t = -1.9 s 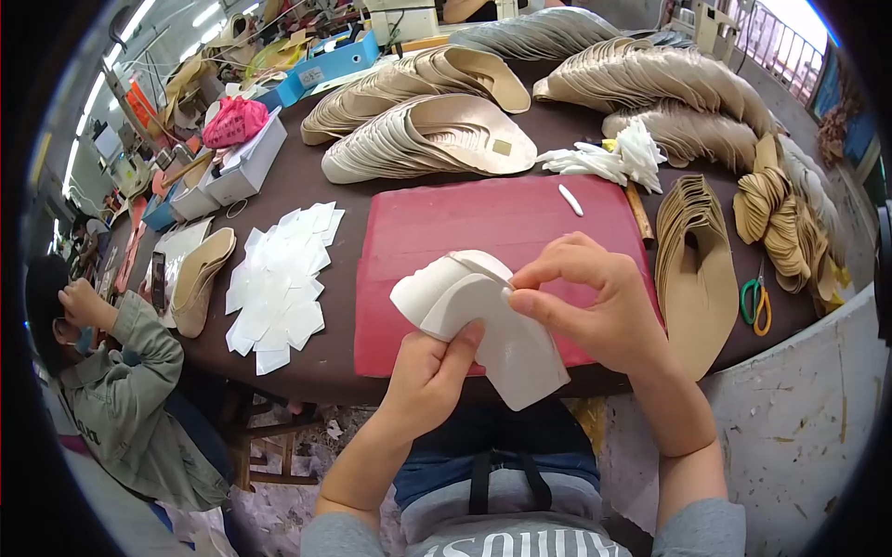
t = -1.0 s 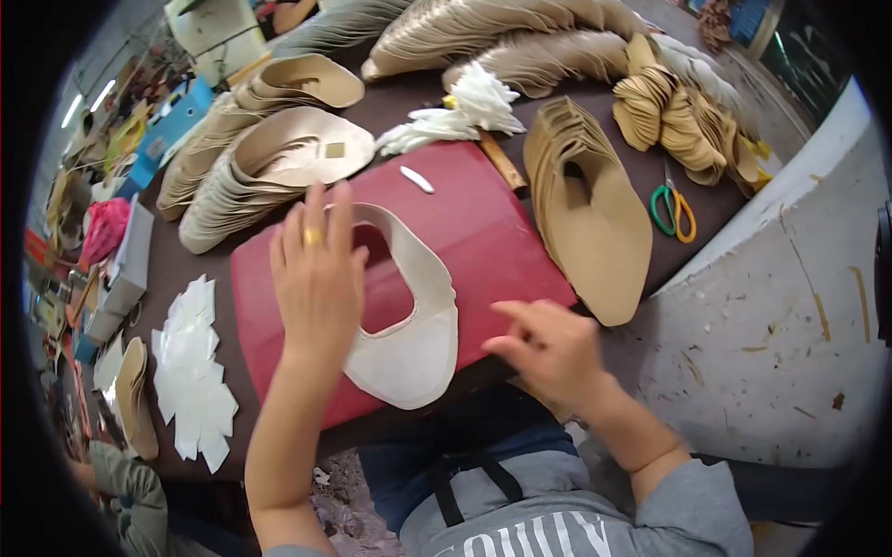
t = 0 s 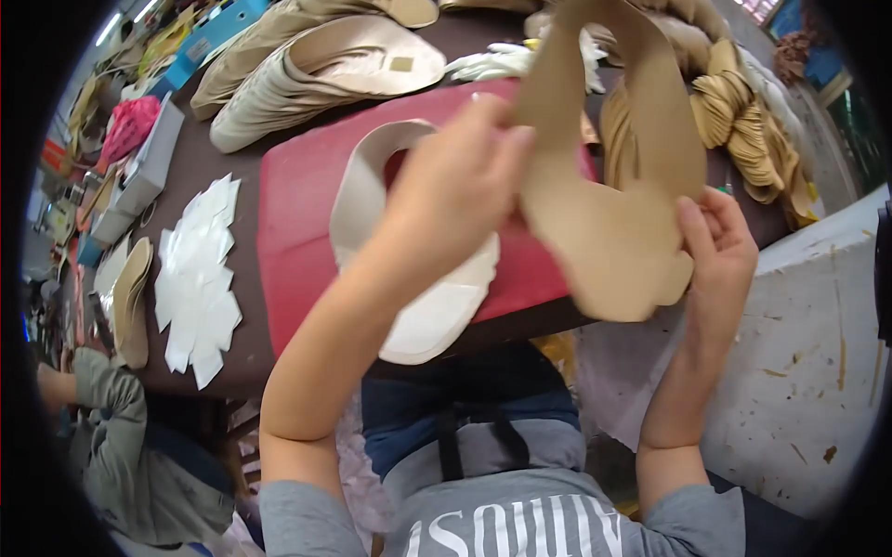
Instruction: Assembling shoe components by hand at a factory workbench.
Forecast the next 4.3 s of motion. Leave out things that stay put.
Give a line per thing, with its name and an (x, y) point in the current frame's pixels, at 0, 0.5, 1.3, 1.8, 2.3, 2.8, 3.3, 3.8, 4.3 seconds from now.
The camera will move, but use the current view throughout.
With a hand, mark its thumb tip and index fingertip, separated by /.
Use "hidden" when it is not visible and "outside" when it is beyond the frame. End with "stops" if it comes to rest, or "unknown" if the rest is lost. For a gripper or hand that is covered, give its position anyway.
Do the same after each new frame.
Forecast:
cream satin shoe upper: (446, 304) (446, 304) (422, 216) (352, 200) (349, 214) (351, 219) (380, 181) (448, 235) (422, 211)
tan shoe lining: (613, 223) (419, 288) (406, 278) (426, 268) (387, 278) (363, 281) (341, 265) (510, 149) (509, 131)
left hand: (525, 142)/(517, 146) (341, 277)/(324, 256) (405, 330)/(399, 293) (456, 324)/(457, 273) (481, 291)/(479, 241) (473, 274)/(461, 228) (471, 248)/(463, 215) (490, 223)/(484, 207) (499, 201)/(508, 180)
right hand: (687, 211)/(690, 193) (444, 295)/(448, 260) (452, 287)/(449, 256) (501, 224)/(491, 205) (490, 183)/(477, 168) (478, 200)/(473, 186) (501, 181)/(497, 176) (520, 174)/(518, 165) (519, 165)/(517, 151)

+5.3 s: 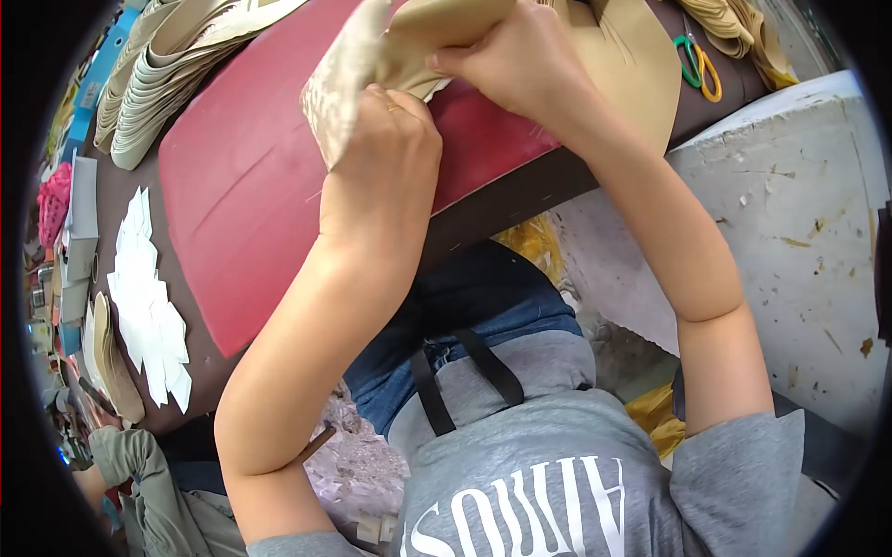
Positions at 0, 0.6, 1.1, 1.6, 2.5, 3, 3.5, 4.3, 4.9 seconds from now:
cream satin shoe upper: (341, 84) (373, 55) (398, 16) (146, 249) (180, 285) (137, 297) (149, 293) (156, 283) (163, 340)
tan shoe lining: (425, 35) (456, 28) (353, 87) (247, 260) (205, 317) (182, 185) (205, 157) (200, 163) (207, 197)
left hand: (383, 125)/(379, 122) (392, 127)/(396, 102) (438, 63)/(440, 53) (191, 327)/(181, 304) (219, 373)/(202, 335) (181, 380)/(173, 368) (172, 361)/(176, 364) (175, 358)/(177, 354) (176, 386)/(165, 368)
right hand: (440, 59)/(457, 22) (494, 41)/(512, 40) (462, 34)/(486, 31) (315, 235)/(277, 230) (239, 354)/(200, 310) (211, 366)/(190, 329) (194, 333)/(185, 323) (192, 334)/(180, 331) (217, 379)/(180, 342)

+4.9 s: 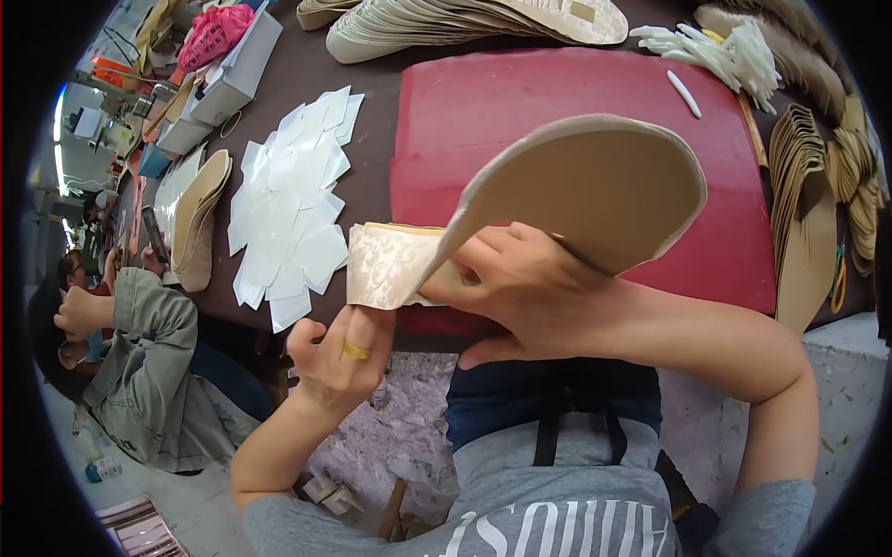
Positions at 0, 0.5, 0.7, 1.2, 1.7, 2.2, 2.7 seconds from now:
cream satin shoe upper: (404, 262) (415, 211) (381, 246) (401, 236) (465, 308) (398, 255) (455, 211)
tan shoe lining: (592, 188) (563, 111) (525, 129) (504, 146) (627, 174) (579, 222) (419, 401)
left hand: (367, 312)/(382, 291) (435, 360)/(458, 341) (434, 352)/(441, 332) (404, 348)/(405, 323) (448, 379)/(453, 354) (504, 360)/(520, 337) (270, 320)/(320, 333)
right hand: (474, 343)/(449, 284) (526, 367)/(502, 344) (576, 336)/(558, 318) (531, 322)/(513, 301) (536, 369)/(513, 328) (632, 277)/(620, 203) (638, 166)/(615, 167)

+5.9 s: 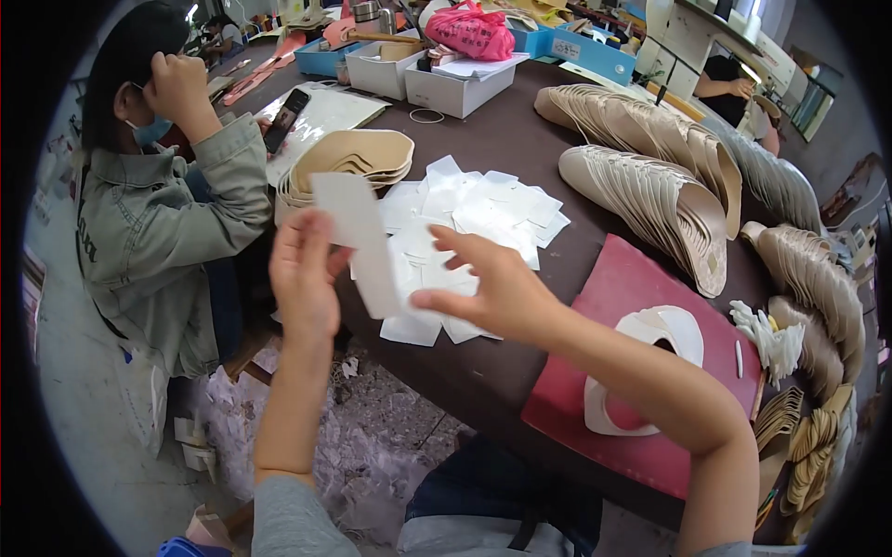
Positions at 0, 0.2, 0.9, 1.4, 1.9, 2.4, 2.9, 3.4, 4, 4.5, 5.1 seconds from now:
cream satin shoe upper: (655, 348) (655, 348) (765, 373) (774, 390) (760, 387) (743, 376) (719, 378) (704, 406) (688, 429) (663, 454) (690, 432)
white adhesive patch: (346, 212) (567, 186) (829, 439) (834, 407) (824, 439) (798, 416) (730, 429) (721, 461) (692, 465) (650, 497) (674, 484)
white adhesive patch: (376, 278) (584, 320) (771, 503) (778, 467) (765, 465) (740, 473) hidden hidden hidden hidden hidden
left hand: (315, 222)/(316, 210) (366, 276)/(375, 242) (762, 445)/(780, 396) (771, 469)/(792, 429) (773, 453)/(764, 449) (757, 452)/(756, 445) (740, 427)/(733, 417) (748, 422)/(749, 394) (696, 462)/(700, 437) (673, 476)/(671, 459) outside/(684, 554)
right hand: (447, 278)/(444, 252) (573, 288)/(572, 282) (810, 465)/(817, 447) (805, 441)/(814, 432) (813, 438)/(838, 416) (788, 439)/(803, 405) (781, 442)/(777, 436) (740, 458)/(739, 456) (737, 451)/(737, 452) (707, 472)/(726, 471) (734, 452)/(758, 442)

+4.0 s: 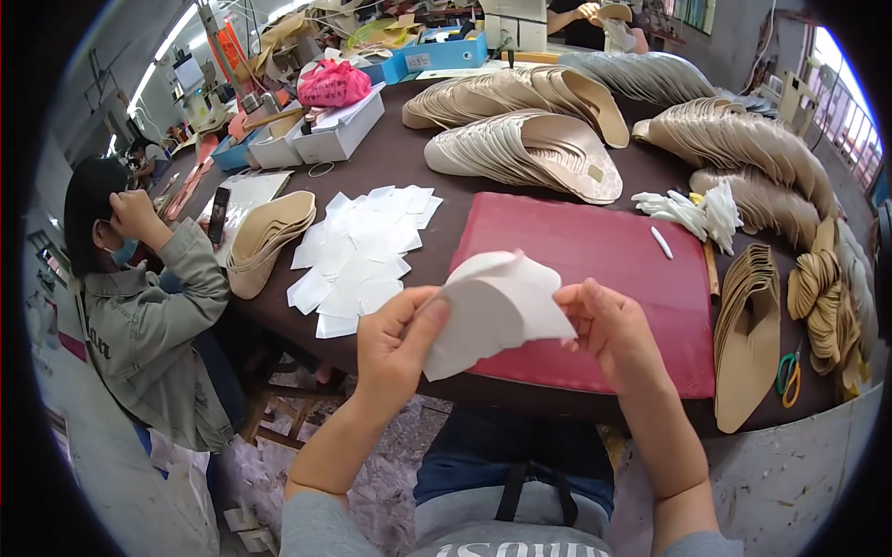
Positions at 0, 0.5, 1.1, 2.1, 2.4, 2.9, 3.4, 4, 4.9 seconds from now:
cream satin shoe upper: (495, 309) (488, 342) (503, 315) (483, 346) (613, 295) (618, 294) (643, 307) (645, 306) (622, 315)
white adhesive patch: (471, 327) (464, 370) (477, 352) hidden hidden hidden hidden hidden hidden
white foam strip: (662, 242) (662, 242) (662, 242) (662, 242) (656, 233) (725, 298) (614, 318) (612, 315) (602, 323)
left hand: (444, 314)/(448, 296) (466, 343)/(478, 336) (419, 402)/(451, 398) (543, 284)/(531, 254) (561, 309)/(570, 294) (582, 284)/(592, 262) (612, 306)/(629, 296) (622, 307)/(633, 296) (614, 330)/(623, 313)
right hand: (565, 315)/(570, 317) (531, 342)/(562, 338) (549, 314)/(576, 296) (642, 261)/(623, 253) (664, 229)/(669, 222) (724, 279)/(730, 254) (648, 310)/(659, 296) (647, 307)/(656, 295) (642, 313)/(651, 307)

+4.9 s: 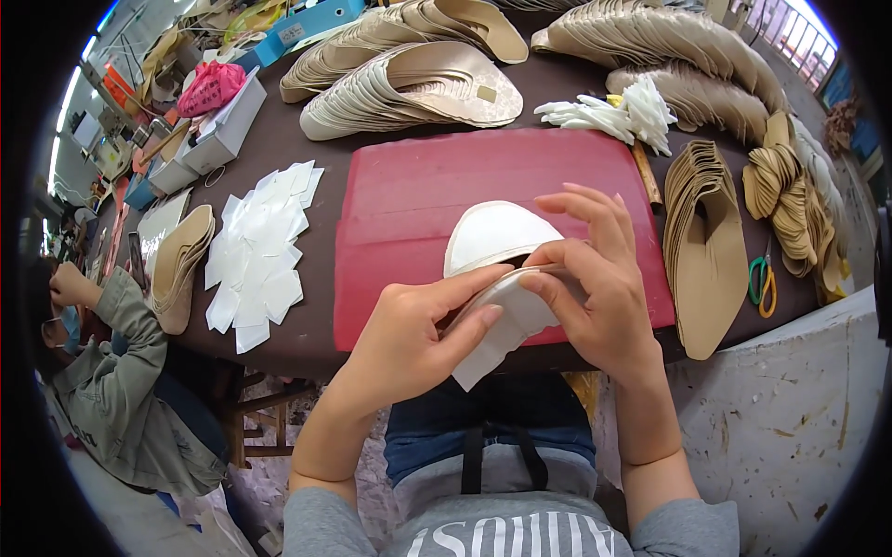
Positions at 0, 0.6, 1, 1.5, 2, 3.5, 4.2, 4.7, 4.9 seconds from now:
cream satin shoe upper: (502, 285) (481, 281) (473, 270) (444, 278) (519, 288) (500, 158) (500, 158) (458, 210) (456, 204)
white foam strip: (505, 283) (487, 280) (504, 248) hidden hidden hidden hidden hidden hidden
tan shoe lining: hidden hidden (721, 265) (721, 265) (721, 265) (496, 271) (481, 274) stops
left hand: (490, 312)/(501, 283) (456, 315)/(457, 290) (414, 338)/(421, 326) (482, 326)/(474, 275) (462, 161)/(476, 132) (455, 260)/(437, 229) (439, 268)/(424, 239) (523, 338)/(531, 294) (530, 317)/(538, 273)
right hand: (531, 276)/(543, 265) (513, 286)/(518, 269) (514, 267)/(515, 248) (502, 251)/(503, 238) (586, 295)/(587, 281) (545, 269)/(547, 239) (535, 272)/(534, 252) (564, 243)/(558, 228) (566, 227)/(560, 217)

